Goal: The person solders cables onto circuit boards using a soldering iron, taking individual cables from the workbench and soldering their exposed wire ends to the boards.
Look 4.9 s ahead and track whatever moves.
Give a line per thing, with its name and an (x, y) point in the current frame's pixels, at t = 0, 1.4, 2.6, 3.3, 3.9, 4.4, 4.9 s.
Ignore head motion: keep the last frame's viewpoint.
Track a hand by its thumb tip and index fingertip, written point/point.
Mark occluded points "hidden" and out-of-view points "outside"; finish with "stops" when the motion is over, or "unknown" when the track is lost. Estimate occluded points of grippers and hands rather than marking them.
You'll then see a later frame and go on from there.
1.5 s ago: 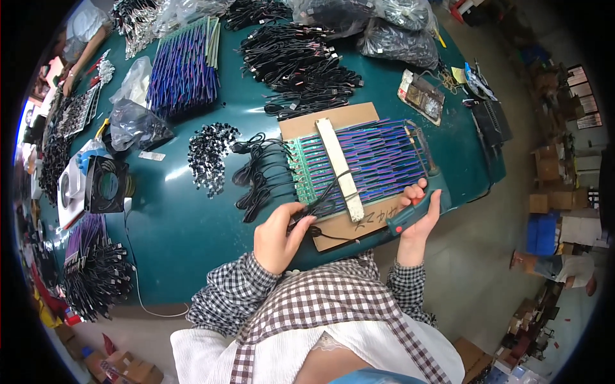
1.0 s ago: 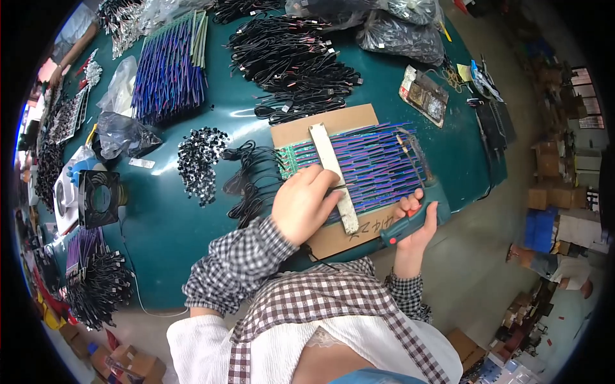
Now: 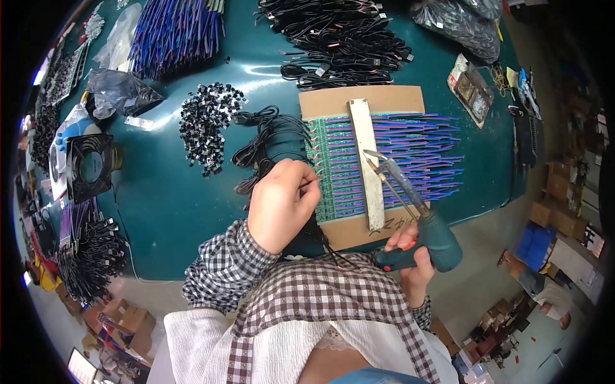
teal soldering gun: (430, 225) (398, 246) (398, 244) (401, 244) (397, 247) stops
coiled black USB cable: (249, 184) (248, 184) (246, 184) (301, 179) hidden hidden hidden
right hand: (421, 253)/(407, 228) (368, 266)/(380, 242) (366, 266)/(378, 241) (371, 265)/(381, 241) (367, 268)/(380, 243) (364, 268)/(374, 248) (366, 268)/(377, 244)

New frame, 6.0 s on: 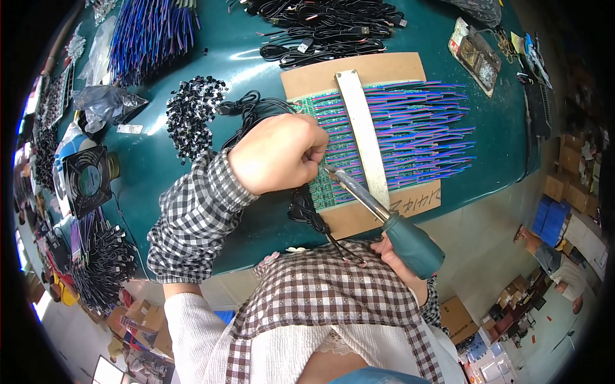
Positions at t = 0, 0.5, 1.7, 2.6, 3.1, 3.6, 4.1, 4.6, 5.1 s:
teal soldering gun: (402, 229) (404, 231) (436, 204) (435, 211) (409, 183) (428, 209) (417, 233) (405, 235) (401, 233)
coiled black USB cable: (303, 202) (303, 202) (316, 205) (297, 210) (314, 239) (291, 182) (298, 174) stops
right hand: (371, 253)/(381, 234) (372, 255)/(384, 231) (412, 222)/(403, 211) (416, 242)/(406, 209) (362, 212)/(375, 185) (388, 232)/(393, 217) (388, 256)/(394, 231) (374, 258)/(385, 234) (370, 257)/(382, 233)

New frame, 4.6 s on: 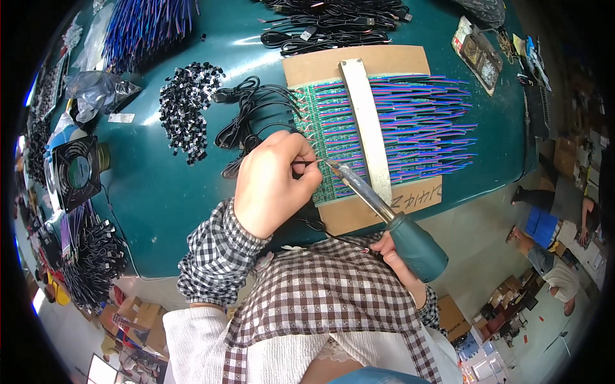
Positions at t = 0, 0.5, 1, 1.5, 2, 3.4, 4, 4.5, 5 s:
teal soldering gun: (405, 231) (400, 230) (404, 231) (416, 226) (416, 228) (397, 235) (403, 236) (430, 223) (441, 218)
coiled black USB cable: (300, 163) (300, 163) (300, 164) (296, 173) (297, 166) hidden (301, 164) (253, 177) (253, 177)
coiled black USB cable: (307, 218) (307, 218) (307, 218) (307, 218) (307, 218) (307, 218) (307, 218) (307, 218) (332, 239)
right hand: (372, 255)/(384, 230) (368, 254)/(381, 229) (370, 254)/(381, 230) (385, 251)/(390, 226) (386, 253)/(391, 225) (368, 260)/(376, 243) (369, 259)/(378, 240) (405, 250)/(398, 236) (393, 241)/(409, 208)

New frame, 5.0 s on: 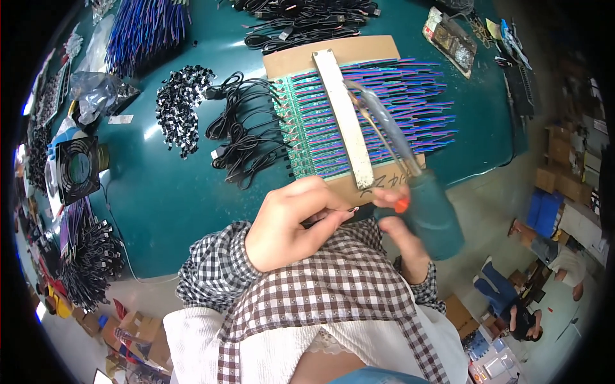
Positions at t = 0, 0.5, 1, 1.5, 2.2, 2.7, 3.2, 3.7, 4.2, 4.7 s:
teal soldering gun: (427, 192) (407, 157) (377, 160) (355, 146) (388, 137) (385, 148) (427, 194) (414, 215) (398, 225) (392, 223)
coiled black USB cable: (317, 220) (310, 214) (300, 203) (291, 197) (293, 199) (264, 191) (267, 188) (285, 163) stops
left hand: (339, 220)/(342, 212) (336, 212)/(336, 208) (323, 201)/(318, 198) (312, 189)/(310, 188) (321, 187)/(319, 180) (293, 179)/(285, 174) (275, 185)/(272, 178) (293, 162)/(288, 156) stops
right hand: (380, 220)/(393, 185) (358, 197)/(376, 161) (337, 191)/(347, 166) (323, 178)/(328, 161) (337, 174)/(353, 144) (336, 188)/(347, 161) (405, 220)/(394, 200) (387, 238)/(391, 207) (367, 247)/(374, 229) (362, 246)/(371, 231)

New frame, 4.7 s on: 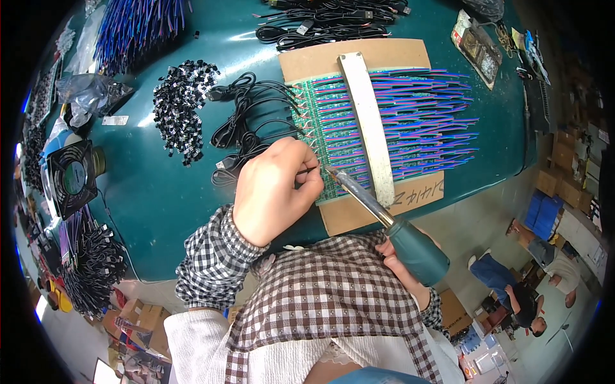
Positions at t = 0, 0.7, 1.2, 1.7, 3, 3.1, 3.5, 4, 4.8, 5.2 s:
teal soldering gun: (406, 237) (411, 238) (435, 177) (395, 162) (375, 171) (379, 170) (437, 198) (439, 218) (425, 238) (411, 242)
left hand: (312, 173)/(307, 168) (312, 173)/(309, 167) (318, 178)/(320, 171) (321, 177)/(319, 170) (320, 175)/(316, 169) (320, 176)/(316, 169) (316, 177)/(315, 173) (314, 176)/(312, 171) (311, 176)/(308, 170) (307, 175)/(307, 167)
right hand: (375, 259)/(385, 244) (377, 258)/(385, 243) (435, 202)/(400, 182) (396, 204)/(360, 169) (363, 216)/(343, 176) (367, 216)/(346, 176) (425, 235)/(401, 197) (425, 249)/(402, 222) (396, 263)/(397, 236) (383, 266)/(390, 245)

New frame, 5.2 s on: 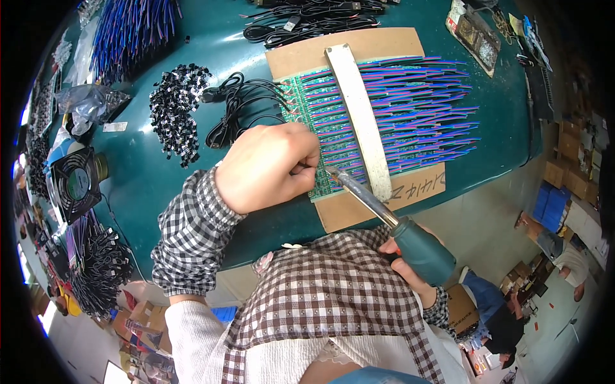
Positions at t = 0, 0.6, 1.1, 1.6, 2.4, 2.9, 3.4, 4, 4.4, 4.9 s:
teal soldering gun: (411, 237) (406, 237) (403, 236) (403, 236) (404, 236) (407, 238) (413, 236) (423, 231) (450, 218) (477, 198)
coiled black USB cable: (298, 170) hidden hidden hidden hidden hidden hidden hidden (288, 178) (273, 183)
right hand: (383, 263)/(390, 241) (378, 264)/(387, 238) (374, 264)/(385, 243) (373, 264)/(385, 239) (374, 265)/(386, 238) (374, 266)/(387, 238) (381, 263)/(391, 235) (397, 258)/(395, 234) (439, 252)/(421, 225) (473, 228)/(447, 202)

